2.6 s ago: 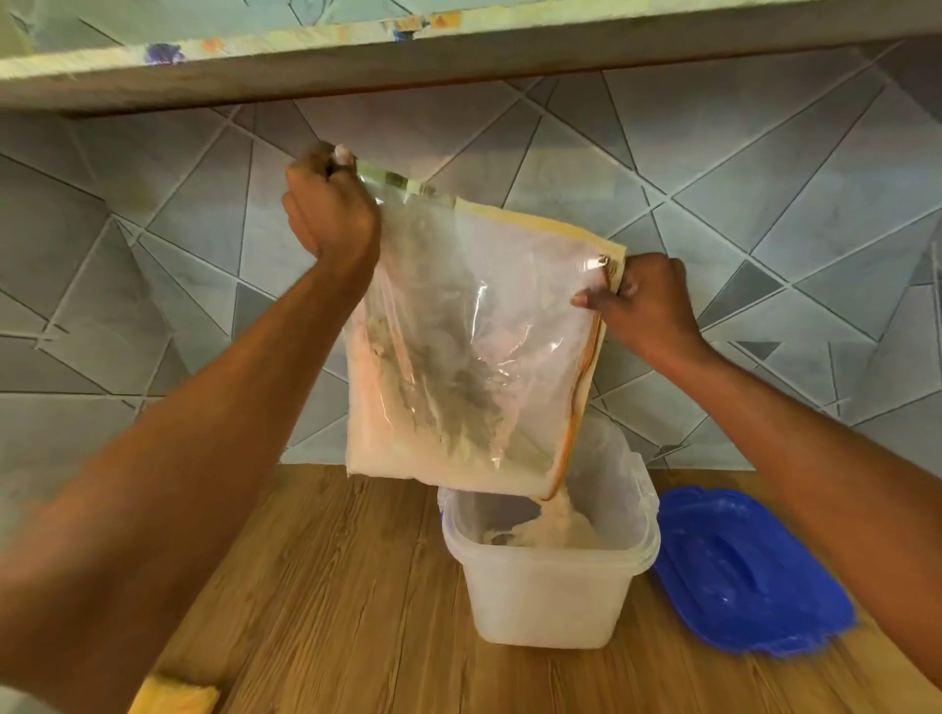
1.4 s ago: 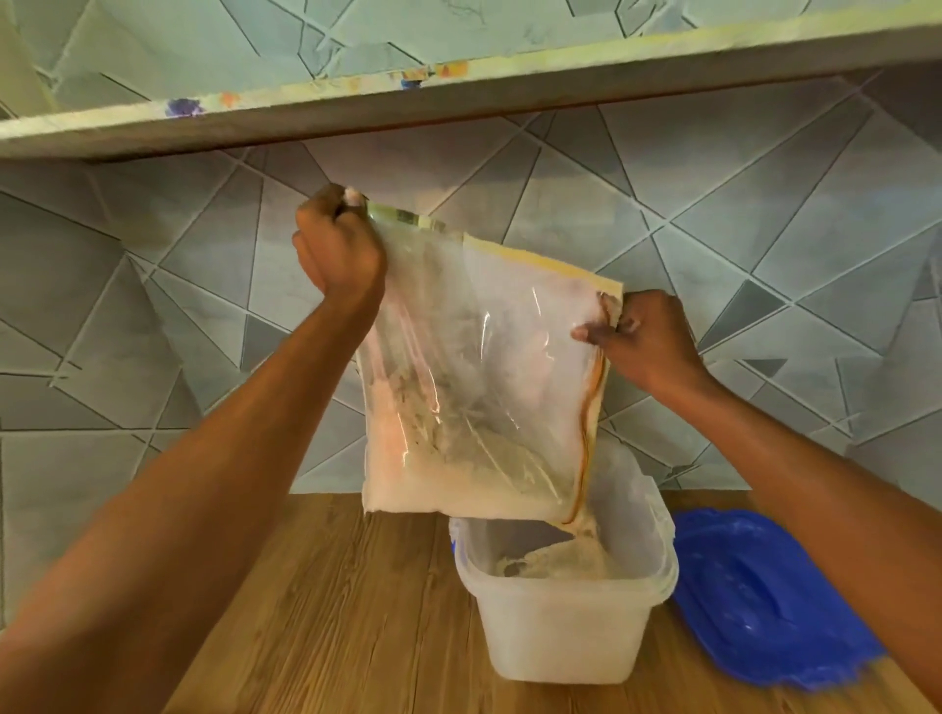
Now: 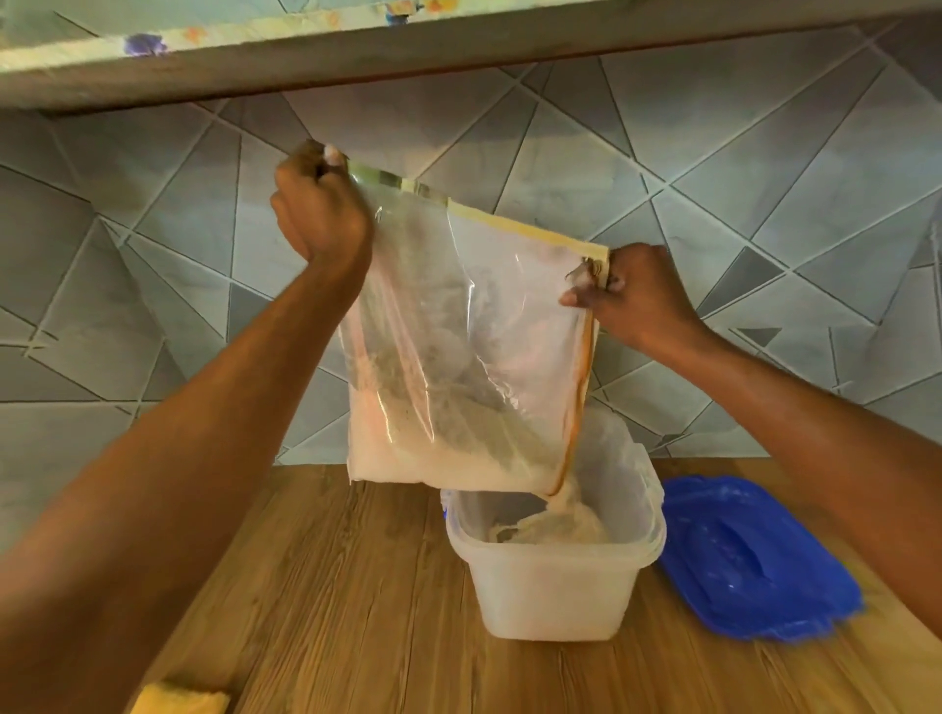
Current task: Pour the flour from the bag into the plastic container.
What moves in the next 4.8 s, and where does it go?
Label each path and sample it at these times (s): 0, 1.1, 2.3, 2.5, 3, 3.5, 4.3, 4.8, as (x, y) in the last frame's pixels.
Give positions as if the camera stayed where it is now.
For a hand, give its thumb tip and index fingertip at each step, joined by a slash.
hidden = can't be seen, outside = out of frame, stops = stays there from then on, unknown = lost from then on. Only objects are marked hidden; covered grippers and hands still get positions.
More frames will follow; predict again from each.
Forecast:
clear plastic flour bag with printed back: (465, 346) (477, 354) (473, 358) (482, 358) (520, 355) (542, 349) (548, 357) (550, 362)
left hand: (316, 163)/(344, 174) (342, 147)/(369, 164) (353, 490)/(360, 481) (355, 487)/(357, 481) (345, 444)/(346, 430) (346, 428)/(358, 409) (349, 410)/(360, 384) (354, 412)/(366, 384)
right hand: (556, 289)/(585, 298) (420, 239)/(445, 207) (389, 200)/(404, 200) (405, 203)/(418, 200) (502, 186)/(514, 193) (524, 200)/(542, 216) (569, 188)/(588, 203) (575, 196)/(590, 222)

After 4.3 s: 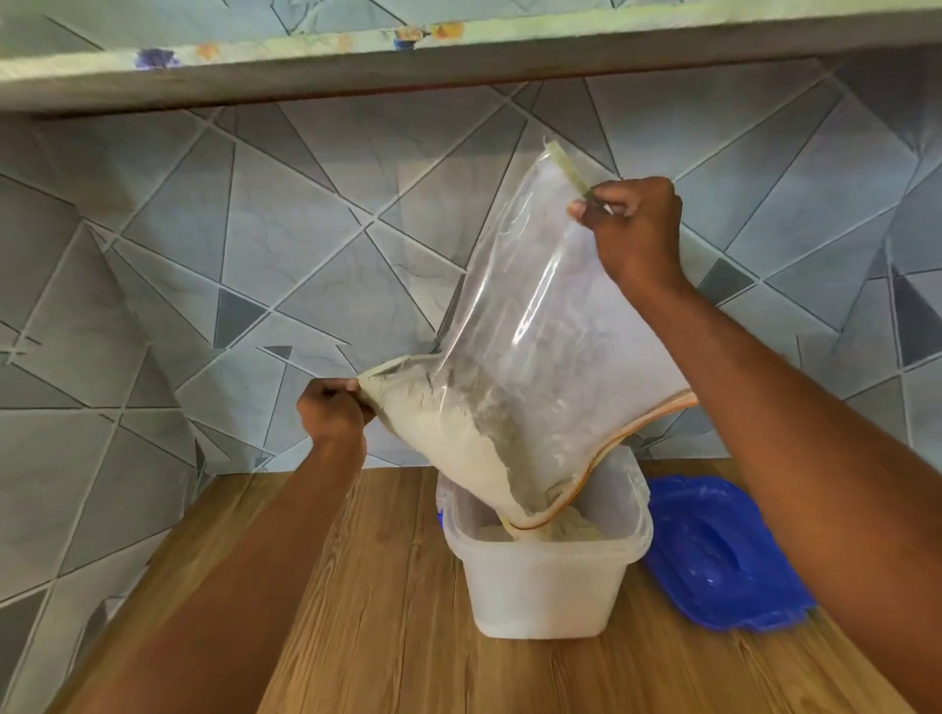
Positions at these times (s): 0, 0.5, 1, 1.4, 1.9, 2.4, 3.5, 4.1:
clear plastic flour bag with printed back: (542, 361) (543, 366) (549, 362) (554, 344) (541, 342) (544, 349) (542, 330) (552, 325)
left hand: (346, 414)/(357, 388) (351, 416)/(364, 388) (351, 408)/(360, 383) (353, 392)/(361, 370) (360, 370)/(367, 355) (361, 361)/(366, 352) (335, 356)/(342, 347) (335, 341)/(339, 342)
right hand: (563, 203)/(579, 216) (568, 210)/(583, 234) (577, 204)/(581, 221) (590, 182)/(585, 205) (572, 186)/(574, 203) (588, 199)/(589, 217) (624, 198)/(624, 222) (636, 190)/(646, 216)

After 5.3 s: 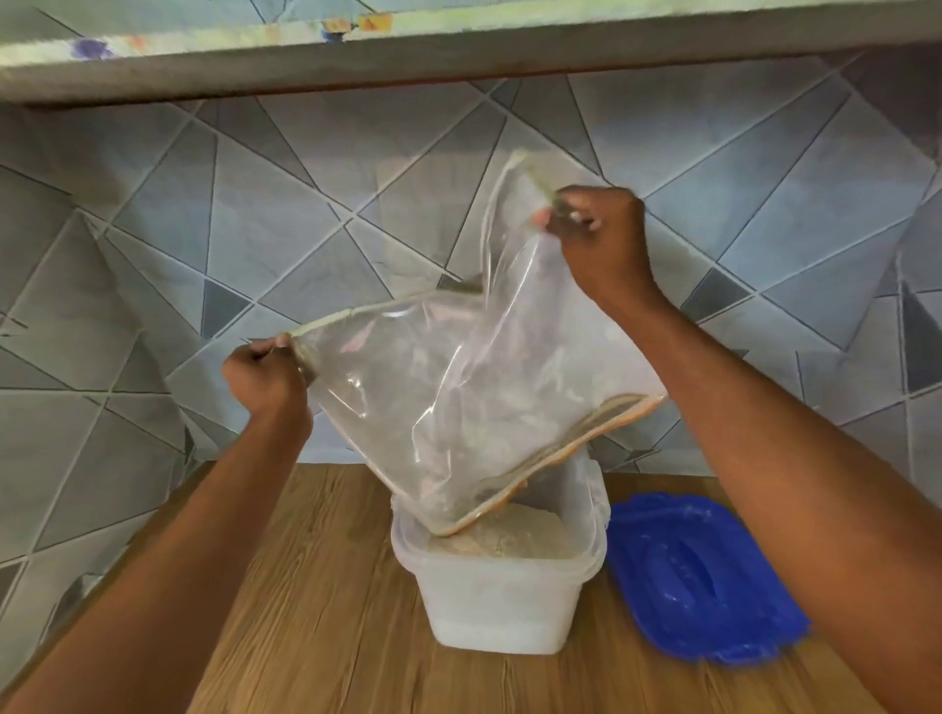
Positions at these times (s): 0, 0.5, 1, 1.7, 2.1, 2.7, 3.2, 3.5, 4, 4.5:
clear plastic flour bag with printed back: (486, 368) (472, 341) (464, 325) (441, 373) (427, 353) (416, 338) (405, 327) (398, 317) (400, 305) (323, 395)
left hand: (283, 344)/(285, 345) (257, 344)/(261, 346) (249, 348)/(251, 343) (229, 359)/(234, 366) (220, 374)/(224, 377) (263, 312)/(244, 310) (296, 259)/(286, 308) (289, 245)/(279, 286) (274, 207)/(276, 245) (167, 374)/(165, 398)
right hand: (543, 198)/(561, 229) (546, 183)/(566, 225) (553, 213)/(557, 237) (497, 226)/(521, 250) (466, 200)/(489, 227) (435, 191)/(461, 207) (461, 233)/(465, 204) (497, 375)/(532, 362) (492, 372)/(492, 373) (421, 371)/(422, 367)

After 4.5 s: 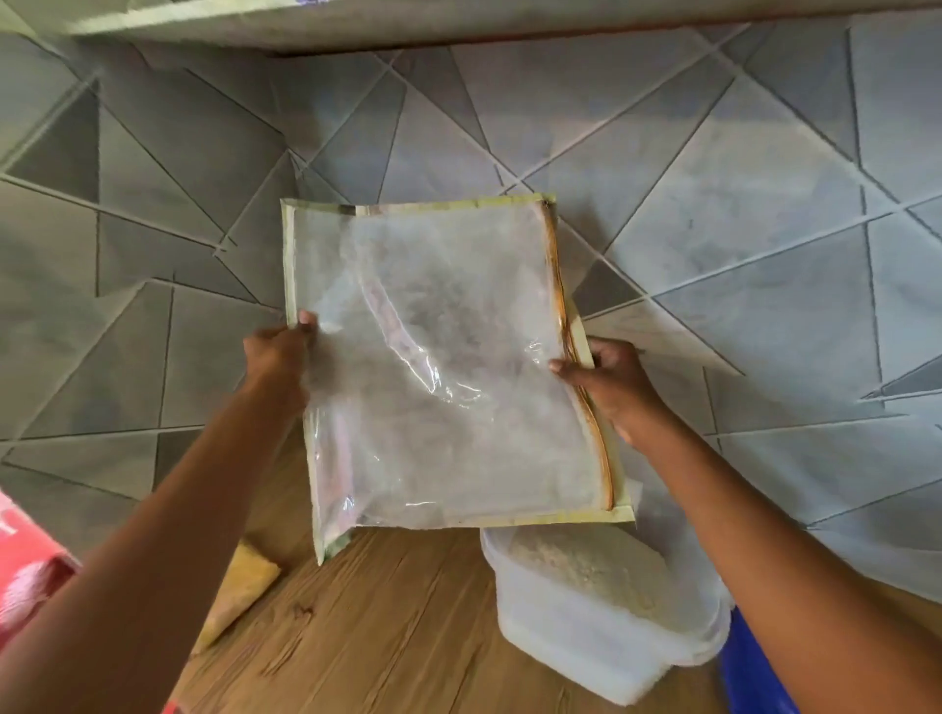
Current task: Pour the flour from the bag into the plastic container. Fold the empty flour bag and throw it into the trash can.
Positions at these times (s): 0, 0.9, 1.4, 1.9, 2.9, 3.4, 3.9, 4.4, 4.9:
clear plastic flour bag with printed back: (445, 368) (379, 462) (370, 486) stops
blue plastic lid: (751, 674) (751, 674) (751, 674) (751, 674) (751, 674) (826, 668) (805, 449) (622, 435) (607, 511)
left hand: (320, 313)/(313, 335) (298, 495)/(294, 496) (291, 511)/(283, 521) (325, 436)/(333, 429) (744, 633)/(737, 584) (740, 635)/(732, 589) (684, 516)/(670, 466) (521, 419)/(510, 409) (535, 486)/(491, 489)
right hand: (548, 366)/(550, 361) (436, 408)/(446, 390) (423, 421)/(427, 416) (398, 399)/(411, 394) (815, 704)/(851, 707) outside (925, 593)/(934, 604) (769, 469)/(754, 483) (704, 475)/(717, 513)

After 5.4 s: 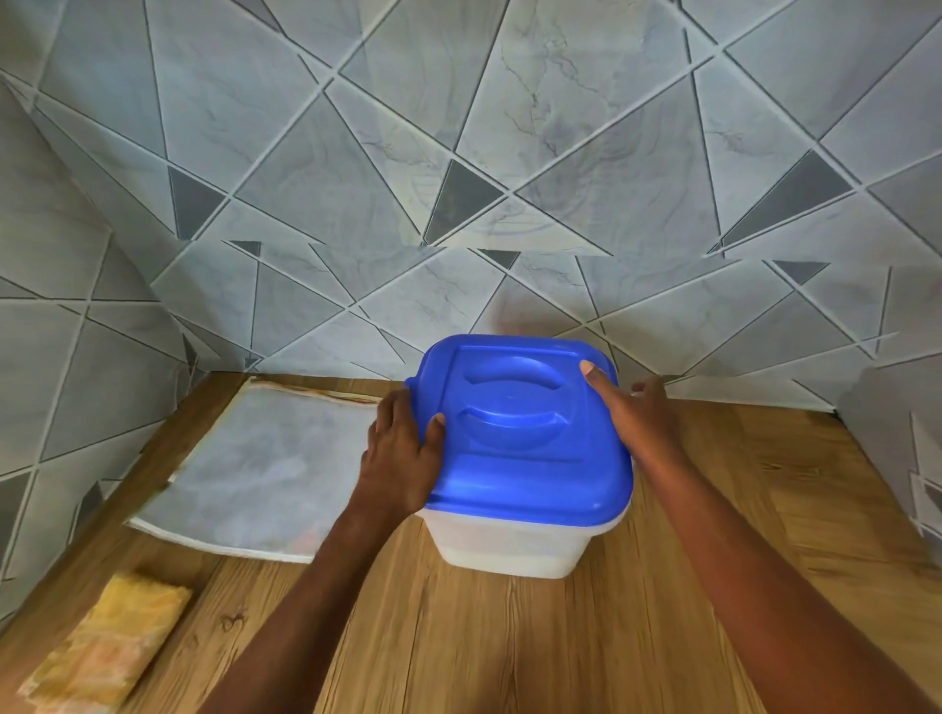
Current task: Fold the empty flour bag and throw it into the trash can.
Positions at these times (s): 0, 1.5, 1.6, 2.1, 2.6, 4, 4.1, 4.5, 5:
translucent white plastic container: (515, 533) (515, 535) (513, 535) (515, 530) (517, 530) (542, 449) (542, 444) (537, 433) (565, 428)
blue plastic lid: (518, 427) (518, 427) (517, 426) (518, 422) (521, 421) (541, 353) (540, 351) (543, 343) (557, 350)
left hand: (439, 410)/(409, 391) (443, 412)/(418, 381) (451, 410)/(414, 386) (452, 398)/(416, 415) (443, 392)/(413, 420) (487, 351)/(445, 328) (488, 349)/(445, 328) (469, 408)/(451, 384) (333, 472)/(332, 454)
right hand: (582, 363)/(615, 390) (585, 367)/(616, 356) (585, 368)/(616, 360) (585, 369)/(633, 372) (585, 369)/(621, 388) (601, 346)/(631, 323) (603, 343)/(634, 322) (564, 426)/(590, 425) (430, 484)/(432, 481)

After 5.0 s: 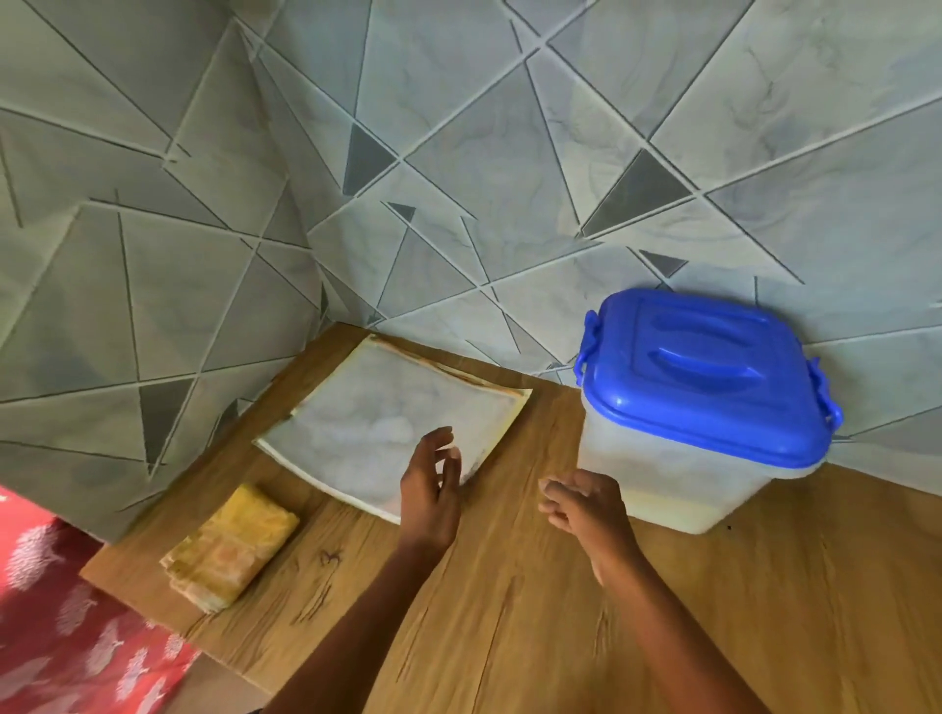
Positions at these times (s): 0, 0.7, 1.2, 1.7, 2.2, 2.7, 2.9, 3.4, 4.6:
clear plastic flour bag with printed back: (390, 427) (383, 424) (390, 430) (419, 444) (427, 452) (428, 451) (425, 448) (432, 415) outside
left hand: (456, 448)/(455, 430) (327, 406)/(314, 381) (335, 387)/(335, 378) (437, 454)/(439, 450) (402, 423)/(393, 409) (402, 425)/(387, 413) (391, 422)/(392, 398) (350, 446)/(367, 445) outside
right hand: (545, 486)/(546, 482) (455, 457)/(470, 451) (459, 469)/(478, 460) (486, 464)/(474, 467) (472, 465)/(484, 468) (472, 469)/(482, 453) (471, 470)/(482, 444) (503, 506)/(484, 470) outside

